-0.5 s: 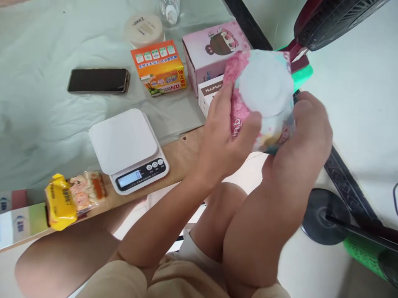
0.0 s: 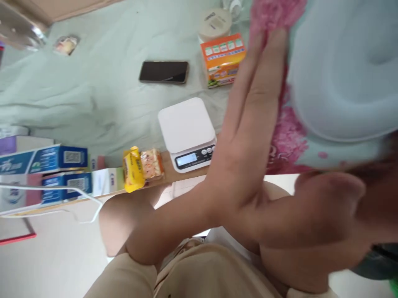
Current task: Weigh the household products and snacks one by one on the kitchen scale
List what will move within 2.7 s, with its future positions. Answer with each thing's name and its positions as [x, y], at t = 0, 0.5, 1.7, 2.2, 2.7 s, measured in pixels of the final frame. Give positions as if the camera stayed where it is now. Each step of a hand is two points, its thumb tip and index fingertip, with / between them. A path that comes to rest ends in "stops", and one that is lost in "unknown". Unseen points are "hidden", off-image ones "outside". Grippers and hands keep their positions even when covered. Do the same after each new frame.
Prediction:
pink wet wipes pack: [248, 106] [162, 122] [165, 122] [165, 123] [154, 117]

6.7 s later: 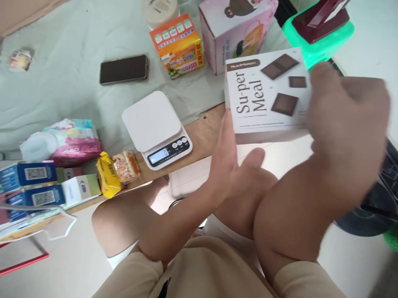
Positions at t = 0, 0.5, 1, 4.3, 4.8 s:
white Super Meal box: [267, 95] [59, 109] [44, 129] [34, 137] [34, 137]
right hand: [332, 86]/[289, 100] [223, 53]/[210, 67] [187, 84]/[176, 81] outside/[19, 115] [10, 118]/[13, 120]

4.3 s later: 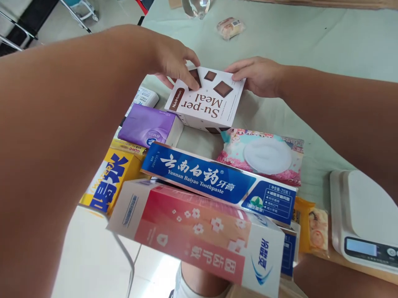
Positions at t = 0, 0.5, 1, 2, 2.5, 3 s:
white Super Meal box: [204, 98] [203, 97] [243, 101] stops
left hand: [195, 89]/[194, 67] [194, 89]/[190, 69] outside outside outside outside
right hand: [223, 68]/[222, 75] [230, 80]/[222, 79] unknown

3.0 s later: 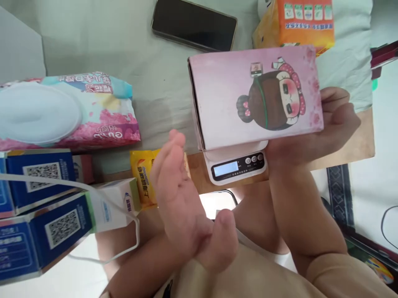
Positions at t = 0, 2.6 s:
pink cartoon girl box: [256, 95] [142, 97]
left hand: [227, 227]/[195, 156] [210, 206]/[171, 147]
right hand: [344, 104]/[309, 116] [178, 88]/[167, 43]

